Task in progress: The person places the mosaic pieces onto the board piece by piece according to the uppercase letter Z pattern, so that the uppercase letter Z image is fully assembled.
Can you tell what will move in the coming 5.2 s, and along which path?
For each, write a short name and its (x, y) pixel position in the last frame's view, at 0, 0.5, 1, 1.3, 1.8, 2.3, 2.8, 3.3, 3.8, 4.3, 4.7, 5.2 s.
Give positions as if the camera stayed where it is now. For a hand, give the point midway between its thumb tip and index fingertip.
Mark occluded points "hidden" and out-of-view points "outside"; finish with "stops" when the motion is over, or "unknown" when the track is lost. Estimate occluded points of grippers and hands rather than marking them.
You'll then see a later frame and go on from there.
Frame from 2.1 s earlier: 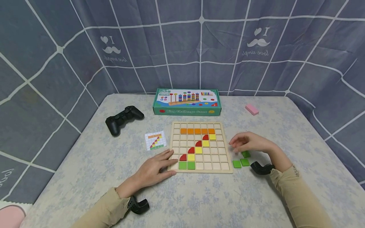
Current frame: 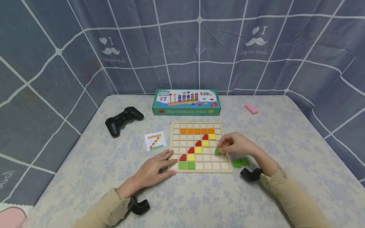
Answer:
green square mosaic tile: (218, 151) (199, 162) (200, 165) stops
green square mosaic tile: (237, 163) (237, 163) (237, 163) (237, 163) (237, 163) (237, 163) (236, 163) (237, 164) (218, 162) (208, 165) stops
right hand: (218, 150) (198, 161) (206, 160) (220, 155) (230, 155) (231, 159) (233, 162) (235, 165) (218, 162) (207, 164) (214, 163) (228, 159)

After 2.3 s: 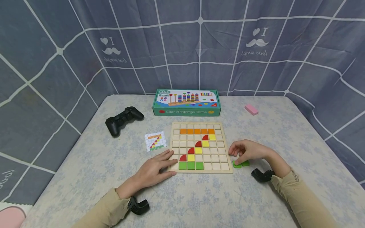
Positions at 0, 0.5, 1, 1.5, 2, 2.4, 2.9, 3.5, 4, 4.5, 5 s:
green square mosaic tile: (237, 165) (236, 164) (237, 165) (218, 162) (208, 166) stops
right hand: (231, 160) (233, 163) (235, 166) (218, 162) (207, 164) (214, 164) (228, 159) (236, 156) (238, 158) (241, 161) (242, 164)

